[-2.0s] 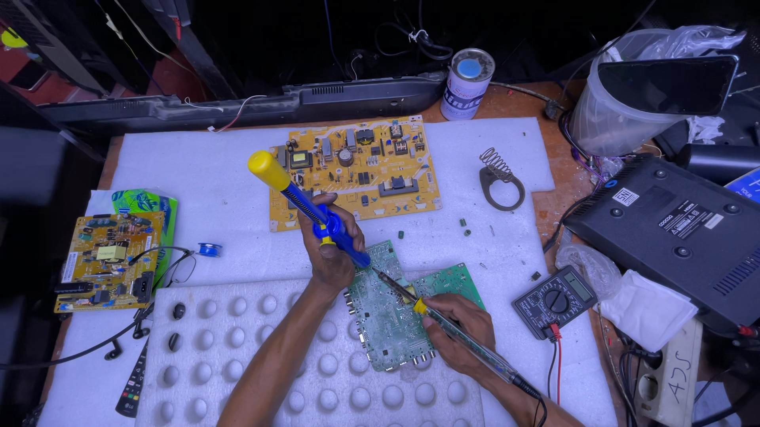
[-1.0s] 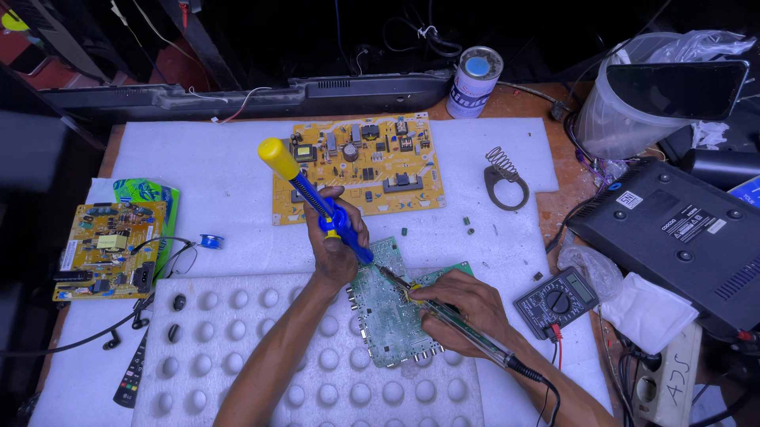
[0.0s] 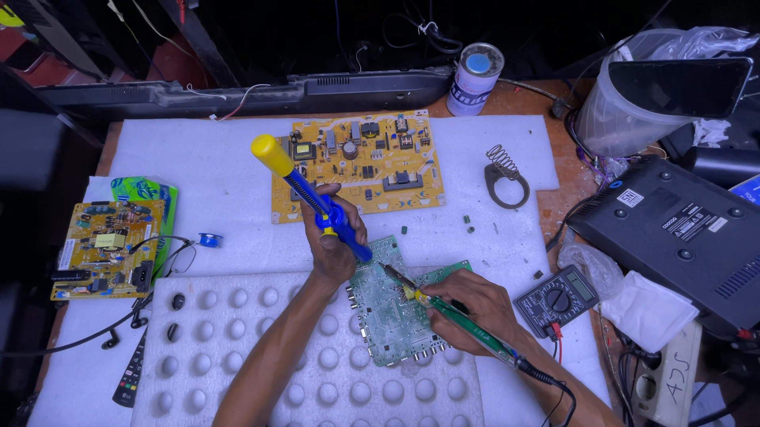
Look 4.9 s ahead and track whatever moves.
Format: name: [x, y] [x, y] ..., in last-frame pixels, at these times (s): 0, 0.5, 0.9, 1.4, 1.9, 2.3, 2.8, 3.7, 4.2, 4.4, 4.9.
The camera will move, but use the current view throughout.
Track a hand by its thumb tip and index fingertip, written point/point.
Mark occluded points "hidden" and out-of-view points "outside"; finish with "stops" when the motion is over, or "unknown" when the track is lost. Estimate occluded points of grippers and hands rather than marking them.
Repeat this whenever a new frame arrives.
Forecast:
blue and yellow desoldering pump: [322, 210] [322, 211] [326, 212] [336, 213] [283, 203] [340, 227] [335, 230] [328, 225] stops
soldering iron with yellow collar: [449, 312] [450, 312] [445, 317] [446, 316] [477, 326] [498, 326] [474, 318] [390, 292] [447, 301] [476, 311] [436, 303]
green circuit board: [404, 304] [404, 304] [404, 304] [404, 304] [404, 304] [404, 304] [404, 304] [415, 303] [454, 300] [472, 307] [457, 306]
left hand: [323, 243]/[335, 192] [325, 245]/[336, 193] [328, 245]/[340, 194] [341, 248]/[353, 200] [311, 233]/[308, 194] [355, 242]/[344, 207] [334, 226]/[334, 222] [311, 215]/[312, 204] [361, 261]/[362, 260] [374, 270]/[369, 257] [374, 269]/[380, 259]
right hand: [432, 307]/[425, 292] [430, 307]/[426, 293] [427, 311]/[422, 299] [429, 311]/[424, 297] [463, 324]/[463, 305] [488, 327]/[490, 309] [452, 334]/[455, 316] [358, 354]/[378, 277] [405, 349]/[434, 290] [422, 354]/[463, 302] [406, 351]/[421, 294]

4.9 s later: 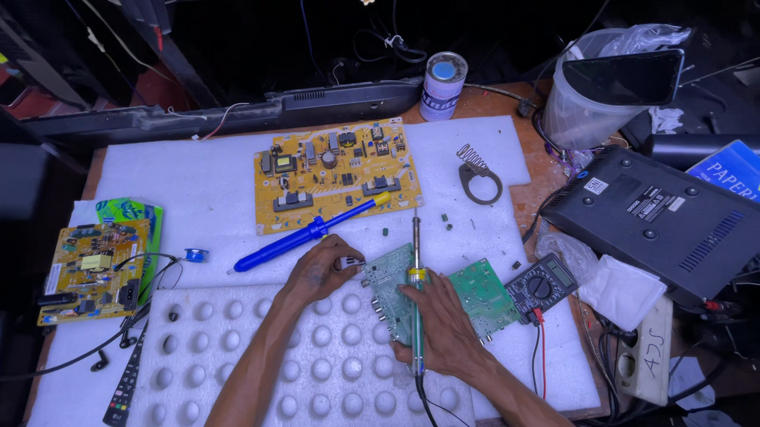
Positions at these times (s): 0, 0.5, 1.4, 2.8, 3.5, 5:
soldering iron with yellow collar: [417, 297] [413, 291] [473, 218] [483, 219] [483, 219] [435, 212]
green circuit board: [438, 299] [427, 291] [421, 237] [435, 248] [437, 248] [396, 263]
left hand: [358, 270]/[363, 260] [354, 263]/[356, 258] [345, 254]/[348, 247] [391, 208]/[394, 197] [408, 216]/[410, 204] [364, 209]/[362, 200]
right hand: [391, 345]/[401, 289] [386, 341]/[396, 286] [462, 246]/[443, 180] [487, 240]/[465, 196] [485, 243]/[464, 198] [403, 224]/[410, 200]

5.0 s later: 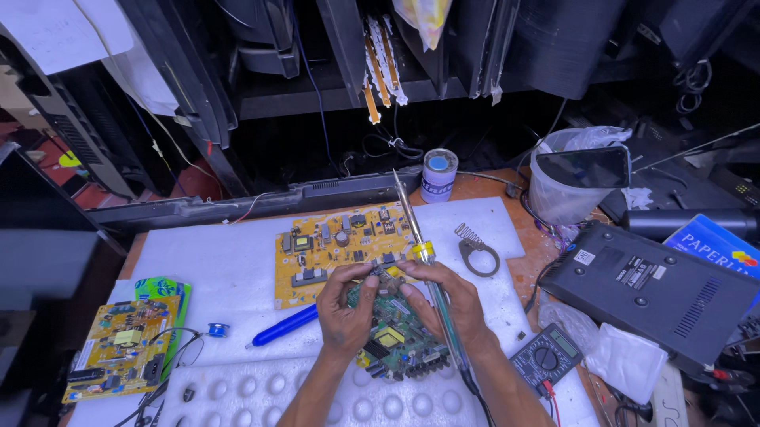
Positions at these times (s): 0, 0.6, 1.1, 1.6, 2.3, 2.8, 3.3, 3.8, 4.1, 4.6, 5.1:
soldering iron with yellow collar: [431, 279] [430, 293] [436, 293] [434, 293] [437, 292] [442, 293] [448, 291] [447, 290] [447, 291] [444, 295] [451, 290]
left hand: [372, 278]/[370, 270] [389, 295]/[385, 289] [392, 297]/[392, 294] [395, 297]/[387, 286] [392, 296]/[386, 285] [394, 302]/[392, 294] stops
right hand: [405, 290]/[409, 269] [406, 298]/[414, 291] [406, 296]/[417, 289] [410, 298]/[419, 294] [405, 308]/[422, 297] [410, 313]/[429, 297] [417, 309]/[436, 296] [419, 308]/[438, 299] [416, 310]/[436, 295] [414, 310]/[432, 300] [415, 306]/[438, 294]

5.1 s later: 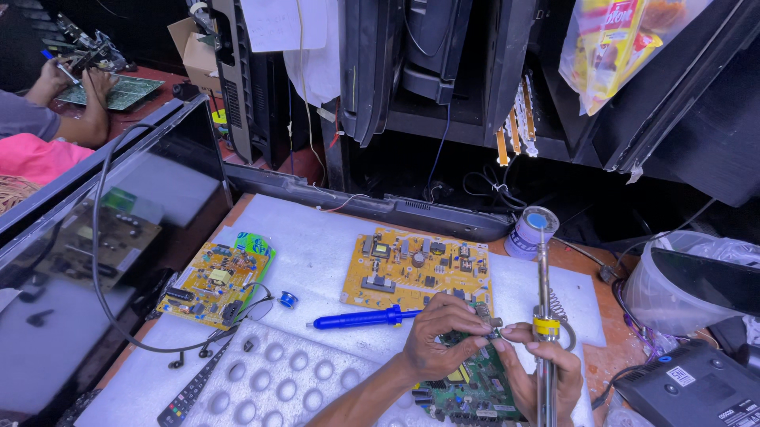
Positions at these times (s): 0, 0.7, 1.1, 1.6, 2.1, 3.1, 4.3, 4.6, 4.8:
soldering iron with yellow collar: [546, 349] [537, 347] [539, 333] [519, 346] [573, 334] [544, 325] [537, 327] [532, 328] [522, 331]
green circuit board: [470, 364] [472, 364] [478, 361] [476, 365] [498, 352] [476, 334] [476, 340] [474, 347] [473, 350]
left hand: [487, 339]/[486, 332] [489, 337]/[486, 332] [481, 336]/[489, 327] [476, 331]/[481, 321] [477, 335]/[473, 318] [461, 306]/[468, 302] [463, 312]/[464, 306] [472, 326]/[473, 317] [480, 333]/[479, 324]
right hand: [500, 350]/[533, 348] [498, 348]/[525, 346] [494, 347]/[523, 323] [488, 352]/[497, 331] [542, 333]/[561, 315] [523, 315]/[540, 302] [507, 325]/[522, 310] [500, 335]/[520, 309] [490, 340]/[512, 313]

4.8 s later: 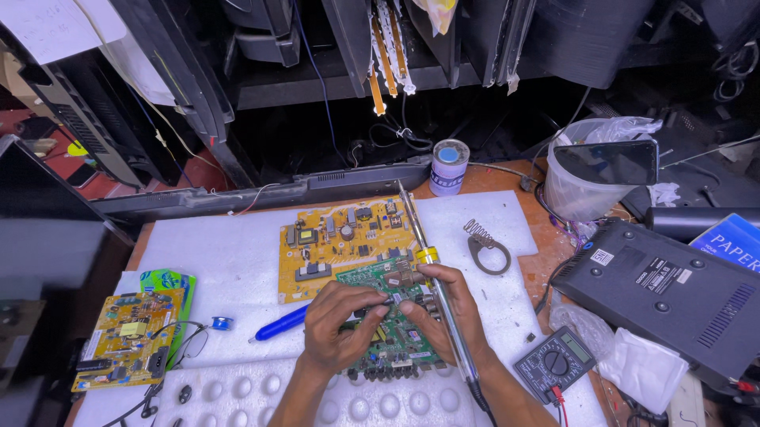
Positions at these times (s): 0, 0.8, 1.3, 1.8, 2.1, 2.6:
soldering iron with yellow collar: [436, 283] [446, 278] [445, 278] [443, 265] [445, 266] [438, 276]
left hand: [386, 307]/[382, 299] [389, 305]/[394, 296] [388, 308]/[391, 297] [353, 288]/[355, 279] [356, 284]/[362, 277] [369, 289]/[370, 282]
right hand: [407, 304]/[423, 269] [417, 297]/[436, 262] [416, 297]/[434, 262] [416, 278]/[431, 246] [418, 275]/[431, 245] [407, 293]/[421, 260]

